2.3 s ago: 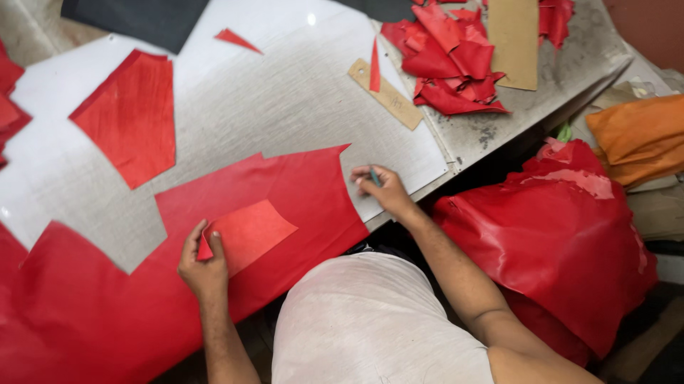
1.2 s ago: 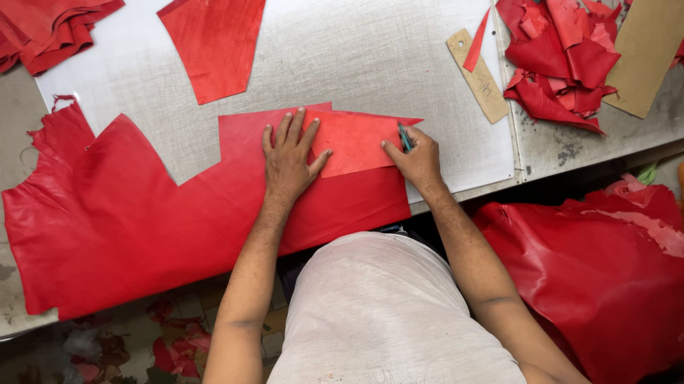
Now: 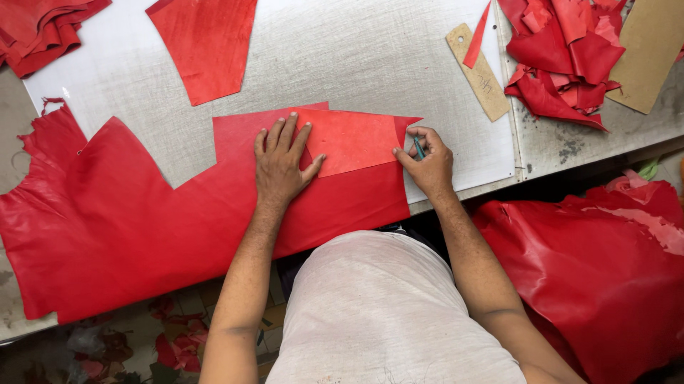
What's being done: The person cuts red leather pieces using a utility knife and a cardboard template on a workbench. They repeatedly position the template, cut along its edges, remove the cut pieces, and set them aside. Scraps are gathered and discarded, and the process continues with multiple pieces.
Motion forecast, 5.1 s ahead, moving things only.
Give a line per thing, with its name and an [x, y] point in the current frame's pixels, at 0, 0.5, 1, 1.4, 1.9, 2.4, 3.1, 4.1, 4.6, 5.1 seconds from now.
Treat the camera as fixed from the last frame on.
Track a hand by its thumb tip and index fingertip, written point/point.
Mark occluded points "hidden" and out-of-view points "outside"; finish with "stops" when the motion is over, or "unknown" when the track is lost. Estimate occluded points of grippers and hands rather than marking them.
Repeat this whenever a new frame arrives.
teal utility knife: [418, 147] [414, 141] [314, 116] [303, 107] [358, 118] [437, 134] [414, 161] [412, 163] [442, 143] [441, 161]
small light-red leather pattern piece: [346, 141] [347, 142] [334, 151] [341, 150] [342, 146] [353, 141] stops
right hand: [396, 152]/[409, 134] [406, 146]/[414, 129] [329, 126]/[314, 111] [317, 115]/[303, 107] [375, 124]/[359, 120] [430, 142]/[428, 125] [402, 163]/[407, 145] [409, 162]/[409, 143] [434, 148]/[441, 126] [423, 159]/[439, 167]

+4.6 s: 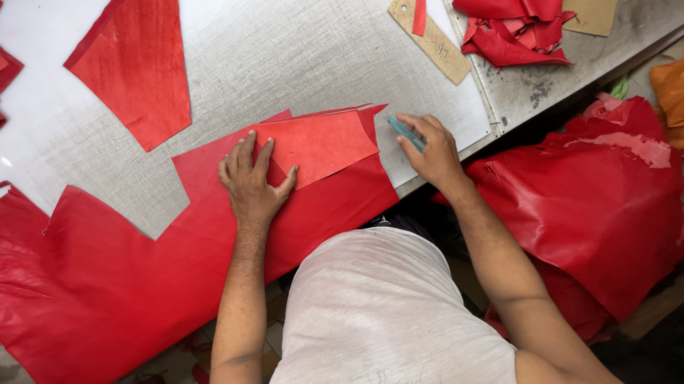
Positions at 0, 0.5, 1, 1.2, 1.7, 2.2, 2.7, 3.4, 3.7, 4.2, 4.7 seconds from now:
teal utility knife: [405, 132] [409, 148] [394, 141] [396, 143] [397, 167] [370, 174] [302, 199] [364, 172] [399, 156] [314, 193] [305, 196]
left hand: [294, 168]/[269, 141] [293, 170]/[268, 143] [293, 170]/[268, 143] [294, 172]/[268, 143] [298, 179]/[268, 144] stops
right hand: [398, 139]/[399, 115] [391, 150]/[409, 154] [373, 156]/[387, 153] [371, 151]/[386, 149] [375, 178]/[389, 162] [363, 181]/[357, 161] [320, 197]/[307, 194] [384, 166]/[370, 167] [419, 153]/[404, 154] [332, 189]/[319, 187] [326, 191]/[313, 191]

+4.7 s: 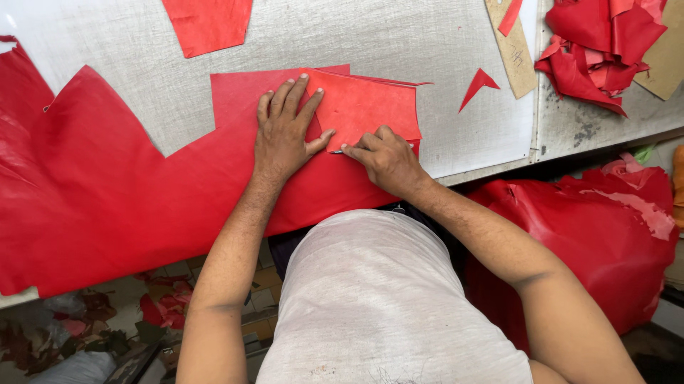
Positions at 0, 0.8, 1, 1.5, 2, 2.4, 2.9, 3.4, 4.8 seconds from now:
teal utility knife: [338, 153] [440, 138] [459, 132] [377, 157] [366, 156] [285, 84] [290, 93] [313, 157] [411, 135]
small light-red leather pattern piece: [363, 109] [372, 112] [374, 106] [363, 100] [350, 101] [359, 97] [356, 92] [352, 97] outside
left hand: [332, 134]/[319, 93] [336, 132]/[323, 91] [336, 127]/[322, 86] [302, 73]/[296, 80] [300, 71]/[304, 59] [301, 73]/[306, 57] [304, 70]/[309, 49] [307, 65]/[311, 40] outside
right hand: [361, 154]/[348, 150] [463, 140]/[447, 137] [464, 143]/[455, 130] [364, 165]/[378, 127] [360, 161]/[373, 129] [309, 102]/[303, 77] [311, 103]/[304, 87] [324, 161]/[320, 144] [392, 117]/[398, 102]

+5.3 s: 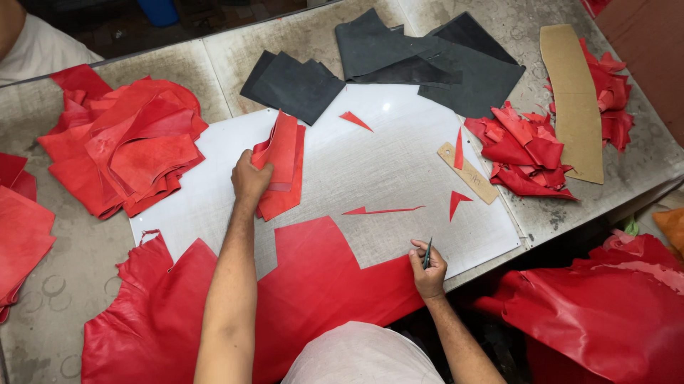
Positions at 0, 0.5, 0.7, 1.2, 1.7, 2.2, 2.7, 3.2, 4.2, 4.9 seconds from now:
teal utility knife: [427, 254] [391, 253] [338, 257] [317, 263] [308, 257] [301, 258] [316, 207] [287, 195] stops
small light-red leather pattern piece: [278, 153] [189, 293] [167, 333] [134, 369] outside outside stops
tapered five-sided red leather panels: [284, 183] [186, 330] [173, 368] outside [17, 298] outside outside outside hidden hidden
long narrow red leather panel: hidden outside outside outside outside outside outside outside [190, 326] [150, 328]
long wide red leather panel: hidden outside outside outside outside outside outside outside [243, 262] [269, 262]
left hand: [269, 165]/[257, 158] [184, 308]/[176, 287] [167, 352]/[153, 335] [144, 380]/[129, 360] outside outside outside outside [167, 344]/[150, 316] [97, 366]/[99, 354]
right hand: [411, 251]/[412, 242] [385, 249]/[384, 240] [342, 254]/[339, 244] [324, 252]/[321, 246] [320, 250]/[318, 245] [315, 251]/[312, 245] [329, 207]/[331, 195] [218, 346]/[179, 292] [294, 274]/[287, 214] [320, 232]/[320, 240]

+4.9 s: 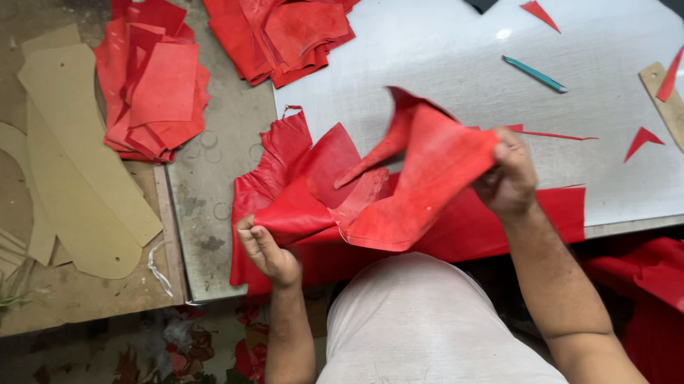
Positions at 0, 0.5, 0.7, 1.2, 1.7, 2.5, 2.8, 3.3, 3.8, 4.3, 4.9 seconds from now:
teal utility knife: [534, 74] [544, 69] [546, 68] [552, 43] [527, 92] [404, 98] [443, 120] [485, 168] [586, 102] [634, 101] [634, 101]
long narrow red leather panel: [305, 208] [397, 134] [400, 128] [393, 133] [397, 134] [393, 129] [393, 139] [357, 149] [406, 159] [423, 171] [423, 171]
long wide red leather panel: [427, 171] [513, 28] [500, 32] [500, 32] [500, 32] [500, 32] [500, 32] [500, 32] [500, 32] [500, 32] [492, 54]
left hand: [265, 228]/[265, 219] [370, 122]/[358, 91] [371, 121]/[363, 101] [369, 125]/[362, 106] [370, 126]/[351, 100] [371, 129]/[349, 101] [364, 131]/[341, 104] [264, 131]/[231, 135] [275, 201]/[246, 198] [281, 202]/[267, 192] [373, 100]/[372, 94]
right hand: [495, 149]/[489, 159] [532, 42]/[542, 9] [543, 85]/[550, 75] [537, 80]/[534, 56] [545, 97]/[538, 87] [422, 115]/[408, 107] [438, 129]/[438, 111] [477, 175]/[483, 158] [576, 116]/[582, 105] [529, 102]/[538, 86] [446, 140]/[449, 99]

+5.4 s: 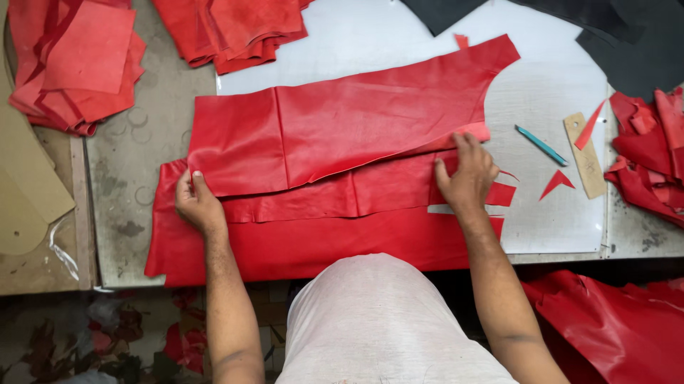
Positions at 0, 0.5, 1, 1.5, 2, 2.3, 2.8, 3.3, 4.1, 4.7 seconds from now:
long narrow red leather panel: [353, 196] [348, 204] [368, 179] [350, 117] [353, 101] [356, 96] [362, 104] [437, 103] [285, 134] [283, 134]
long wide red leather panel: [337, 128] [357, 122] [357, 122] [361, 162] [341, 163] [341, 158] [372, 160] [456, 169] [312, 194] [262, 187]
left hand: [194, 174]/[189, 169] [264, 226]/[252, 212] [230, 207]/[227, 191] [241, 137]/[229, 104] [203, 129]/[197, 107] [198, 117]/[193, 112] [185, 97]/[183, 99] [389, 46]/[368, 27] [241, 125]/[224, 117] [259, 125]/[254, 107]
right hand: [438, 161]/[457, 135] [481, 184]/[488, 180] [534, 124]/[531, 114] [452, 118]/[459, 95] [457, 112]/[466, 89] [457, 108]/[466, 86] [452, 113]/[461, 90] [451, 116]/[467, 92] [461, 112]/[470, 96] [461, 116]/[465, 108]

